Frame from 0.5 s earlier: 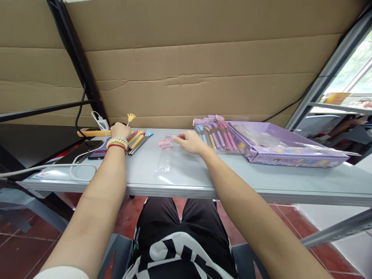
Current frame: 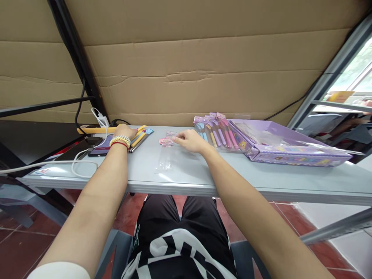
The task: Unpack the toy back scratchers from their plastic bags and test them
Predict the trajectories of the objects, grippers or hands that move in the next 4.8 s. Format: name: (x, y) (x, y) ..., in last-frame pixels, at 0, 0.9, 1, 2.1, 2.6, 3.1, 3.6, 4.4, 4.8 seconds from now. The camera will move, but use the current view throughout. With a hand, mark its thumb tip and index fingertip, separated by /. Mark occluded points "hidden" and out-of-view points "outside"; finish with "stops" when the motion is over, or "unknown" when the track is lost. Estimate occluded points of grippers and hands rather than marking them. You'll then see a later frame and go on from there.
clear plastic bag: (165, 157) (165, 157) (165, 157) (170, 157) (196, 188) (153, 176) (147, 176) stops
pink-purple label card: hidden hidden hidden (190, 126) (178, 140) (175, 136) (170, 136) (172, 138) (173, 140)
left hand: (139, 131)/(131, 132) (135, 132)/(128, 132) (137, 130)/(132, 130) (181, 140)/(171, 145) (178, 135)/(175, 126) (177, 146)/(176, 135) (171, 145)/(172, 139) (171, 147)/(173, 144) (170, 148)/(170, 145)
right hand: (172, 138)/(179, 146) (172, 140)/(180, 146) (172, 139)/(180, 146) (188, 126)/(197, 120) (177, 138)/(175, 133) (179, 136)/(183, 137) (176, 143)/(175, 140) (177, 138)/(175, 139) (179, 141)/(178, 143)

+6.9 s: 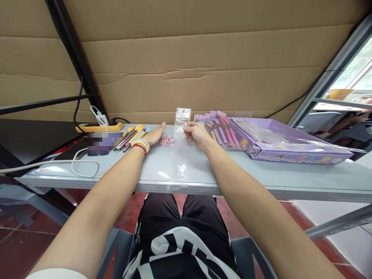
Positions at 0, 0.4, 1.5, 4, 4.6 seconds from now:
clear plastic bag: (181, 151) (181, 151) (181, 140) hidden hidden
clear plastic bag: (204, 129) (204, 129) (204, 129) (203, 133) (179, 133)
pink-purple label card: hidden hidden hidden (200, 117) (165, 110)
blue telescopic back scratcher: (204, 130) (204, 130) (204, 130) (203, 134) (179, 131)
left hand: (167, 124)/(165, 129) (168, 124)/(167, 131) (161, 117)/(159, 121) (169, 132)/(169, 134) (179, 124)/(176, 132)
right hand: (183, 131)/(185, 127) (184, 131)/(185, 128) (175, 135)/(180, 135) (201, 139)/(202, 137) (181, 139)/(186, 145)

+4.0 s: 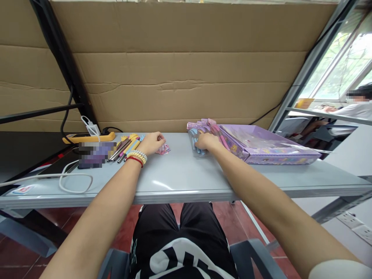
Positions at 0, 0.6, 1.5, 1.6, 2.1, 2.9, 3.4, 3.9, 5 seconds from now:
clear plastic bag: (197, 140) (175, 141) (157, 136) (155, 131) (154, 128) (154, 125) (158, 126) (156, 127) (162, 187)
pink-purple label card: (194, 126) (160, 119) (146, 111) (139, 104) (126, 118) (126, 117) (131, 122) (135, 119) (182, 136)
blue telescopic back scratcher: (197, 141) (174, 140) (157, 136) (155, 132) (156, 129) (160, 127) (169, 128) (177, 131) (198, 118)
blue handle grip: hidden (178, 145) (161, 149) (163, 146) (170, 135) (175, 133) (185, 132) (190, 136) (200, 130)
left hand: (165, 140)/(164, 142) (174, 132)/(172, 140) (155, 124)/(155, 128) (152, 122)/(151, 125) (161, 128)/(153, 126) (166, 127)/(157, 126) (148, 120)/(148, 124) (154, 125)/(152, 125) (180, 155)/(180, 151)
right hand: (195, 146)/(196, 144) (176, 147)/(182, 153) (171, 164)/(175, 163) (173, 155)/(176, 153) (183, 142)/(185, 136) (182, 140)/(181, 139) (189, 135)/(187, 136) (190, 140)/(192, 141) (186, 133)/(195, 136)

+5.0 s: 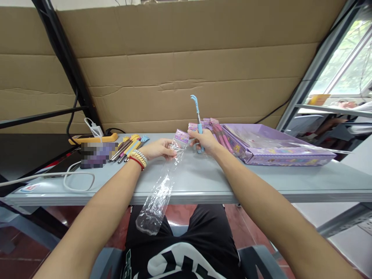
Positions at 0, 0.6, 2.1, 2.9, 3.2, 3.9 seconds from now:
clear plastic bag: (162, 188) (158, 188) (153, 188) (160, 183) stops
pink-purple label card: (182, 136) (180, 138) (181, 145) (164, 143) (163, 149) (163, 149)
blue telescopic back scratcher: (198, 118) (187, 120) (181, 129) (181, 126) (184, 126) (178, 139)
blue handle grip: (201, 130) (193, 133) (191, 138) (189, 135) (192, 134) (188, 145)
left hand: (179, 155)/(179, 151) (179, 149)/(178, 147) (178, 151)/(182, 140) (164, 142)/(163, 141) (158, 148)/(155, 145) (176, 162)/(166, 157)
right hand: (185, 133)/(195, 136) (180, 146)/(194, 140) (184, 145)/(189, 145) (183, 137)/(187, 141) (187, 137)/(192, 140) (186, 154)/(188, 154)

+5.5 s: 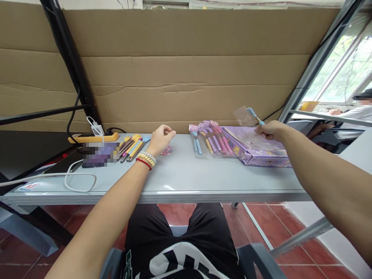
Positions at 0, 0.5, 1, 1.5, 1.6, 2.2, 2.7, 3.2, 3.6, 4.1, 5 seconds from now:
blue telescopic back scratcher: (257, 119) (204, 112) (189, 137) (189, 133) (198, 127) (208, 116) (218, 121) (227, 118) (219, 117) (230, 120) (245, 116)
blue handle grip: (262, 123) (195, 132) hidden hidden hidden (182, 139) (184, 144) (188, 142) (184, 147) stops
left hand: (175, 133)/(171, 133) (176, 131)/(174, 137) (186, 144)/(180, 150) (184, 141)/(182, 146) (182, 140)/(177, 147) (185, 140)/(183, 142) (195, 146)/(183, 150) (201, 144)/(184, 149) (197, 152)/(191, 150) (197, 150)/(181, 153) (192, 146)/(178, 152)
right hand: (251, 125)/(257, 127) (195, 116)/(196, 129) (186, 134)/(189, 138) (186, 132)/(187, 134) (196, 123)/(200, 127) (189, 116)/(193, 130) (186, 127)/(200, 133) (200, 120)/(210, 130) (188, 127)/(200, 135) (202, 119)/(211, 129) (207, 113)/(209, 133)

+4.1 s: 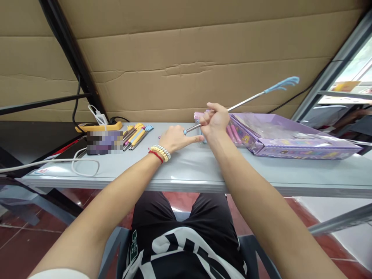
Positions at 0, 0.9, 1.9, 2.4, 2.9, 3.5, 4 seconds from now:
blue telescopic back scratcher: (241, 104) (260, 98) (224, 71) (225, 68) (222, 67) (237, 91) (245, 88)
blue handle grip: (184, 133) (188, 132) (160, 111) hidden hidden hidden hidden
yellow handle grip: (138, 137) (138, 137) (138, 137) (138, 137) (138, 137) (150, 146) hidden
left hand: (201, 139)/(184, 142) (196, 134)/(180, 141) (162, 112)/(164, 112) (135, 131)/(132, 130) (139, 122)/(138, 122) (158, 141)/(154, 141) unknown
right hand: (207, 104)/(218, 115) (213, 96)/(215, 119) (202, 106)/(206, 122) (197, 110)/(205, 122) (197, 108)/(204, 124) (194, 109)/(194, 127) (194, 109)/(194, 126)

